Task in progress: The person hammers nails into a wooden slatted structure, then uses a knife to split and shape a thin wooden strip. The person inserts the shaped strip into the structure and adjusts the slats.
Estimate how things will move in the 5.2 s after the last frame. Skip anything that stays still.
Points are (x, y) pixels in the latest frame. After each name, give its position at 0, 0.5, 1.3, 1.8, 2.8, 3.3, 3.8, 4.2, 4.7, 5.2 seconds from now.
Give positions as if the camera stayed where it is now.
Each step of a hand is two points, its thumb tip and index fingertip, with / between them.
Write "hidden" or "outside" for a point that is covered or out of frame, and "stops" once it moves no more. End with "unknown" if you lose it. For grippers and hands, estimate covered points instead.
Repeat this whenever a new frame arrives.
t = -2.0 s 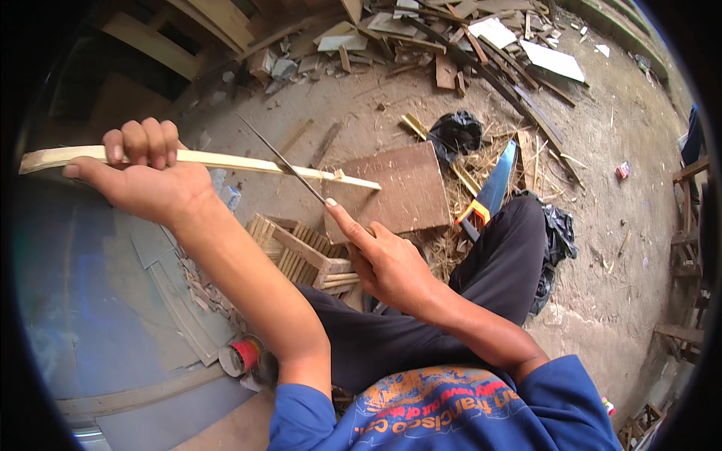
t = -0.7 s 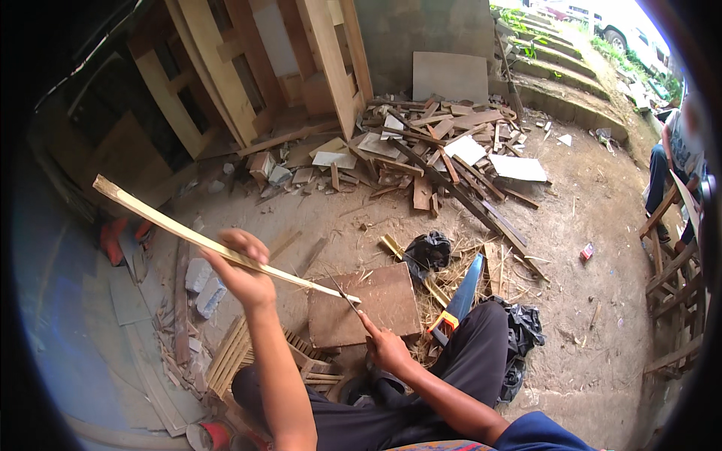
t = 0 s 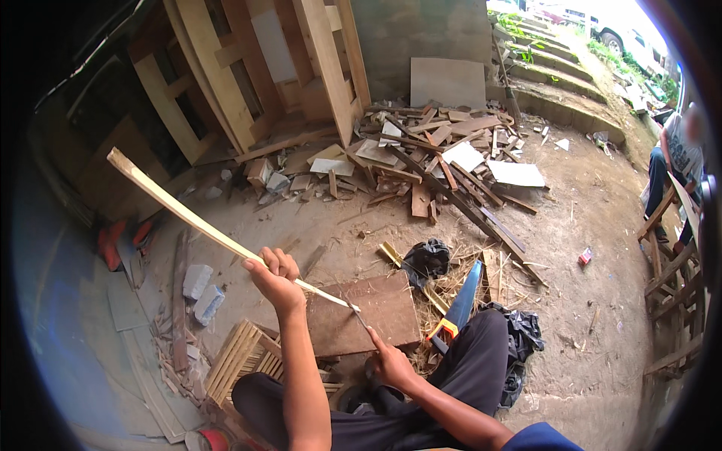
long thin bamboo strip: (239, 249) (223, 284) (231, 289) (239, 254) (240, 256) (245, 242) (244, 241) (247, 248) (255, 287) (268, 297)
long knife with wooden handle: (364, 324) (377, 331) (374, 315) (364, 309) (351, 295) (359, 293) (349, 297) (371, 302) (313, 323) (336, 328)
left hand: (240, 262)/(271, 273) (204, 288)/(240, 294) (186, 271)/(212, 271) (209, 246)/(244, 248) (230, 259)/(263, 267) (219, 231)/(251, 247) (222, 228)/(254, 250) (211, 232)/(249, 254) (190, 275)/(234, 287) (180, 279)/(225, 290)
right hand: (377, 358)/(374, 326) (382, 355)/(394, 327) (362, 339)/(371, 330) (361, 334)/(367, 330) (350, 327)/(355, 317) (360, 319)/(365, 306) (358, 329)/(357, 310) (376, 331)/(374, 318) (345, 360)/(337, 328) (359, 365)/(352, 332)

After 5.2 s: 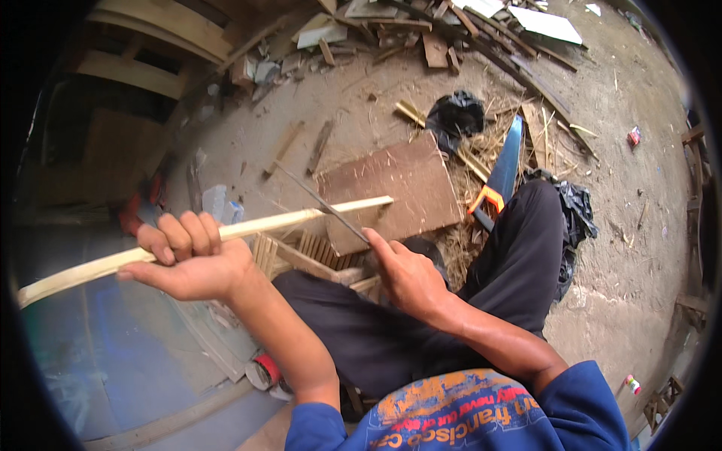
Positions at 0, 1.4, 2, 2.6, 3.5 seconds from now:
long thin bamboo strip: (226, 232) (189, 196) (172, 179) (193, 226) (199, 198)
long knife with wooden handle: (350, 225) (395, 218) (342, 194) (350, 209) (413, 209)
left hand: (114, 273)/(168, 252) (117, 201)/(166, 178) (133, 193)/(163, 165) (138, 242)/(173, 226) (134, 208)/(166, 176)
right hand: (387, 268)/(371, 228) (416, 258)/(414, 230) (361, 231)/(355, 205) (371, 245)/(361, 218) (422, 239)/(421, 215)

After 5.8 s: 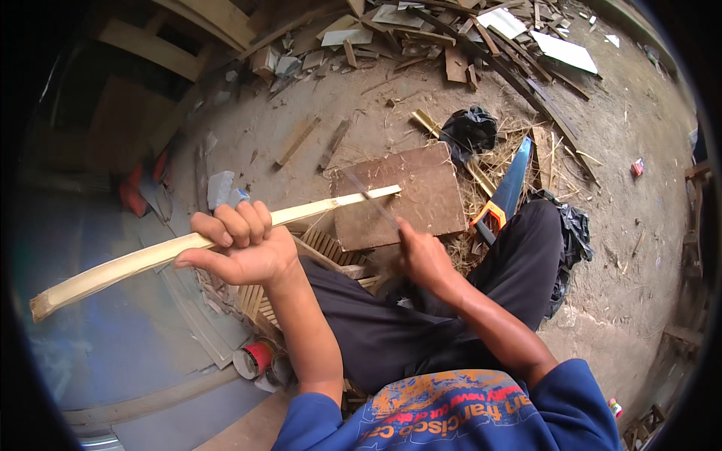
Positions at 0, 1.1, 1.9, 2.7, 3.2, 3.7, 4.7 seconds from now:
long thin bamboo strip: (237, 228) (239, 211) (232, 144) (220, 192) (301, 175) (314, 186) (346, 146)
long knife with wooden handle: (386, 214) (420, 224) (436, 220) (416, 207) (430, 221) stops
left hand: (171, 267)/(224, 241) (161, 241)/(213, 222) (181, 141)/(232, 127) (184, 188)/(202, 179) (215, 153)/(233, 151) (209, 182)/(220, 181) (241, 163)/(259, 159)
right hand: (405, 244)/(401, 217) (426, 246)/(428, 237) (444, 239)/(451, 243) (393, 209)/(398, 192) (466, 223)/(475, 224) (516, 165)/(500, 190) (503, 140)/(485, 136)

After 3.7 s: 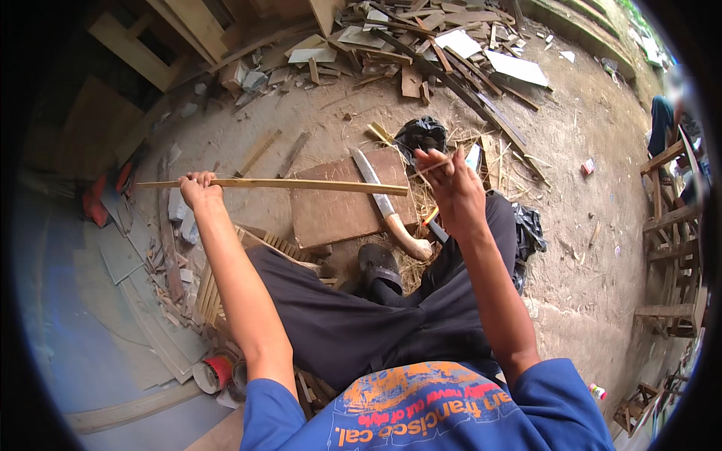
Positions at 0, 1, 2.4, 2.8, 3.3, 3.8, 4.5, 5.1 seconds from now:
long thin bamboo strip: (276, 184) (311, 134) (138, 82) (161, 89) (142, 99) (155, 133) (186, 156) (174, 129)
long knife with wooden handle: (386, 207) (386, 207) (394, 176) (293, 134) (234, 143) (257, 171) (359, 215) (257, 167)
left hand: (179, 174)/(190, 172) (211, 155)/(228, 152) unknown
right hand: (462, 148)/(449, 170) (447, 120)/(432, 119) (392, 194)/(396, 192) (309, 166)/(307, 135) (278, 200)/(261, 144) (308, 226)/(287, 173) (371, 245)/(368, 217) (282, 223)/(269, 167)

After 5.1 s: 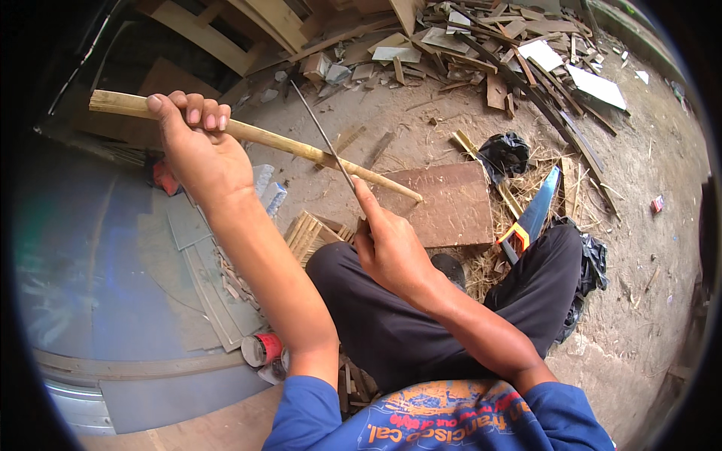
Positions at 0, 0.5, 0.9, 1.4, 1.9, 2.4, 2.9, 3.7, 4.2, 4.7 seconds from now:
long thin bamboo strip: (265, 138) (267, 145) (261, 120) (257, 150) (260, 158) (272, 159) (282, 177) (335, 186) (358, 180) (389, 169)
long knife with wooden handle: (346, 177) (425, 215) (398, 187) (338, 186) (411, 220) (454, 217) (469, 209) stops
left hand: (150, 99)/(185, 104) (148, 111)/(183, 118) (153, 99)/(196, 82) (146, 132)/(191, 128) (144, 139)/(187, 136) (190, 139)/(213, 126) (286, 171)/(292, 165) (278, 183)/(288, 177) (281, 182)/(293, 169) (285, 176)/(292, 167)
right hand: (365, 233)/(358, 179) (433, 255)/(434, 221) (409, 240)/(412, 196) (361, 249)/(351, 186) (428, 263)/(425, 224) (460, 244)/(464, 220) (467, 231)/(474, 205) (483, 185)/(476, 180) (525, 196)/(519, 193) (569, 183)/(562, 179)

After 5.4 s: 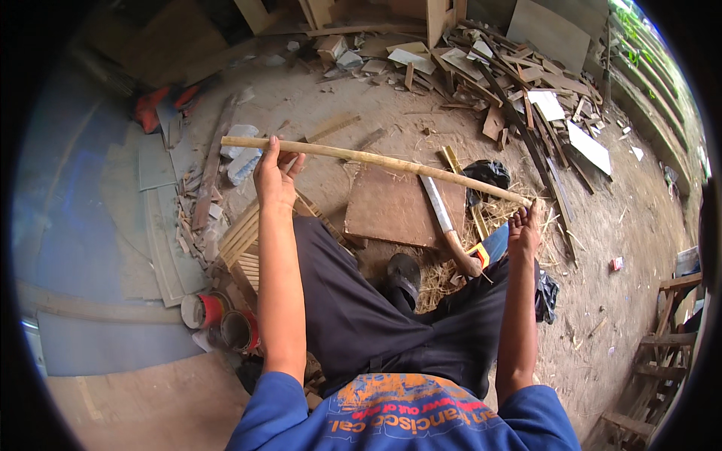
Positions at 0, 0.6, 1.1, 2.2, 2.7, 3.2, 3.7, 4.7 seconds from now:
long thin bamboo strip: (378, 159) (333, 194) (306, 207) (302, 210) stops
left hand: (273, 137)/(283, 139) (231, 218)/(239, 215) (227, 286)/(229, 284) (240, 273)/(238, 273) (238, 273)/(237, 273) (237, 274)/(236, 271) (236, 275)/(235, 272) (237, 275)/(232, 278)
right hand: (536, 204)/(525, 204) (369, 186)/(362, 176) (321, 190)/(326, 192) (323, 188)/(327, 190) (321, 188)/(329, 190) (318, 193)/(325, 189) (317, 192)/(326, 190) (312, 194)/(325, 194)

